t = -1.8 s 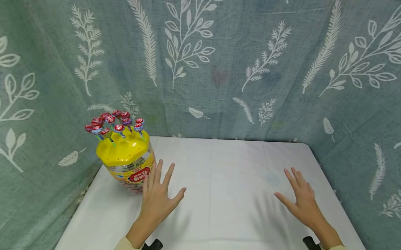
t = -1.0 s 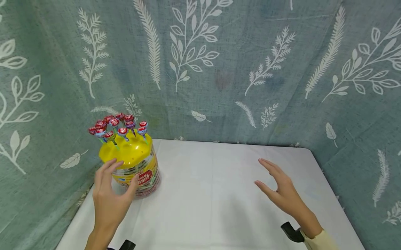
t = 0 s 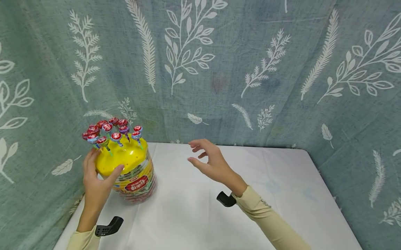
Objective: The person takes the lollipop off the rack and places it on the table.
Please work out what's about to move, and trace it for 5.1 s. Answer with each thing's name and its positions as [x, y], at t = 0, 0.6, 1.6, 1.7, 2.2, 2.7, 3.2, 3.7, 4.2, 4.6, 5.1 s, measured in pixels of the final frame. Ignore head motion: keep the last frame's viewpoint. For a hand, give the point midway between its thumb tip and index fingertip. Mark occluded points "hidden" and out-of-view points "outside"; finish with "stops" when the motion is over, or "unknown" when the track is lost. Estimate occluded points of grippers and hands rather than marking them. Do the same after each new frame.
blue lollipop with green stick: [137, 136] [137, 136] [141, 133] [143, 131] [162, 127] [175, 135] [180, 143] [182, 150] [186, 156] [187, 162] [190, 165]
right hand: [181, 152] [146, 144] [134, 134] [137, 132] [154, 129] [167, 135] [171, 143] [173, 150] [177, 155] [179, 161] [183, 164]

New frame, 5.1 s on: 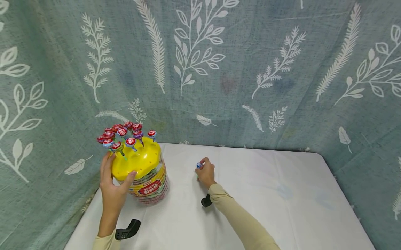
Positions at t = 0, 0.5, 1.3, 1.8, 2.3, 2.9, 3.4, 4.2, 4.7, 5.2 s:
blue lollipop with yellow stick: [152, 135] [152, 135] [152, 135] [152, 135] [152, 135] [152, 135] [151, 135] [152, 136] [154, 127] [165, 127]
right hand: [191, 166] [192, 165] [191, 154] [184, 144] [170, 139] [152, 136] [145, 136] [146, 135] [147, 128] [158, 129]

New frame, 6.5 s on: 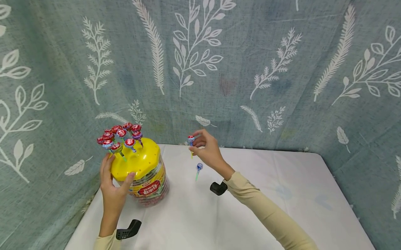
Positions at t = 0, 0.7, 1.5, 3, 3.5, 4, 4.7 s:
blue lollipop with yellow stick: [191, 141] [202, 148] [206, 155] [208, 167] stops
right hand: [183, 142] [194, 150] [198, 157] [201, 167] [201, 164] [196, 154] [180, 145]

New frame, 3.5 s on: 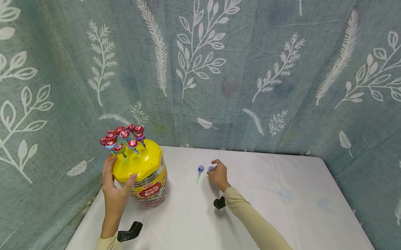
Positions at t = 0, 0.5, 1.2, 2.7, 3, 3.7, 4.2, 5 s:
purple lollipop: [140, 138] [140, 138] [140, 138] [140, 138] [141, 137] [145, 131] [168, 129] [194, 135]
right hand: [202, 167] [197, 156] [182, 147] [137, 139] [134, 139] [140, 132] [160, 130] [187, 137]

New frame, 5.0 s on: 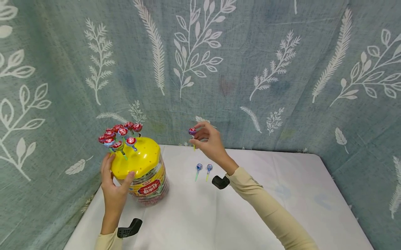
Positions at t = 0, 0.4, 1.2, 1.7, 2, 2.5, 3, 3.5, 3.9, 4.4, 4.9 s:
purple lollipop: [192, 133] [200, 138] [210, 146] [214, 153] [216, 157] [218, 163] [219, 166] stops
right hand: [185, 135] [192, 139] [203, 147] [207, 154] [209, 159] [211, 164] [212, 168] [214, 169] [215, 164] [207, 152] [193, 147]

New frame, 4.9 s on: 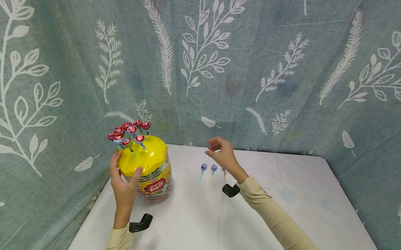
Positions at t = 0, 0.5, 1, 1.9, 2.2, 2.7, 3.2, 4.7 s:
red-topped blue lollipop: [140, 140] [140, 140] [140, 140] [140, 141] [142, 138] [152, 138] [170, 142] [221, 154]
right hand: [199, 147] [179, 145] [156, 147] [133, 142] [135, 139] [146, 140] [163, 145] [213, 156]

